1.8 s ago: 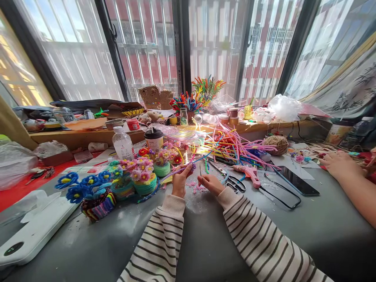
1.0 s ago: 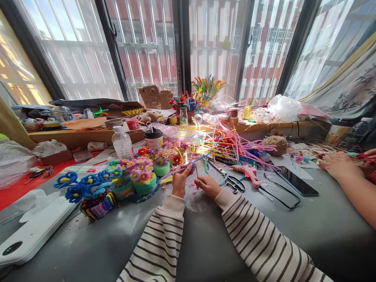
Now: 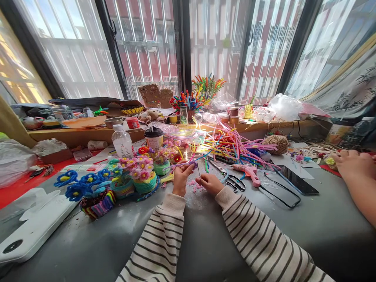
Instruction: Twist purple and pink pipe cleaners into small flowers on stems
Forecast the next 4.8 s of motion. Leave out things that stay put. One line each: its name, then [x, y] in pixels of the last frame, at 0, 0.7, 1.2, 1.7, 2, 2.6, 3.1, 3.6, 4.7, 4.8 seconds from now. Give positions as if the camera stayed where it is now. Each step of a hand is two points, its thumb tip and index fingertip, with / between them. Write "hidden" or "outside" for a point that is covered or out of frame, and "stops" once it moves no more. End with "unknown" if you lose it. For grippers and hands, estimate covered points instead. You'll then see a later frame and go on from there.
right hand: [194, 179]/[201, 186] [195, 178]/[201, 187] [197, 180]/[208, 185] [199, 182]/[209, 185] [200, 182]/[211, 183] [199, 182]/[209, 184] [197, 179]/[204, 186] stops

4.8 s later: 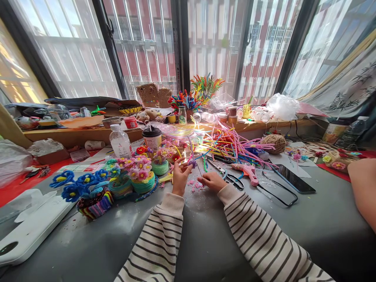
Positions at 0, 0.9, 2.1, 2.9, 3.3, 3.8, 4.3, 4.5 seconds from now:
purple pipe cleaner: [193, 163] [191, 163] [198, 171] stops
left hand: [192, 166]/[185, 159] [190, 165]/[182, 161] [199, 171]/[191, 165] stops
right hand: [196, 179]/[203, 187] [194, 177]/[200, 189] [201, 173]/[200, 173] [201, 175]/[200, 175] stops

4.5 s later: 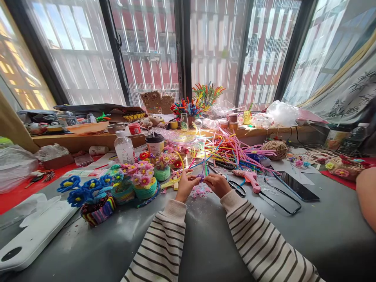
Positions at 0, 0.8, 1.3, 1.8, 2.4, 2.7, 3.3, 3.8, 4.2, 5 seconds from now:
left hand: [201, 178]/[193, 171] [202, 178]/[194, 172] [202, 178]/[193, 173] [201, 178]/[194, 172] [201, 177]/[192, 172] [202, 177]/[194, 173] [200, 176]/[197, 176] [202, 178]/[198, 178] [204, 180]/[200, 179] [200, 176]/[197, 174]

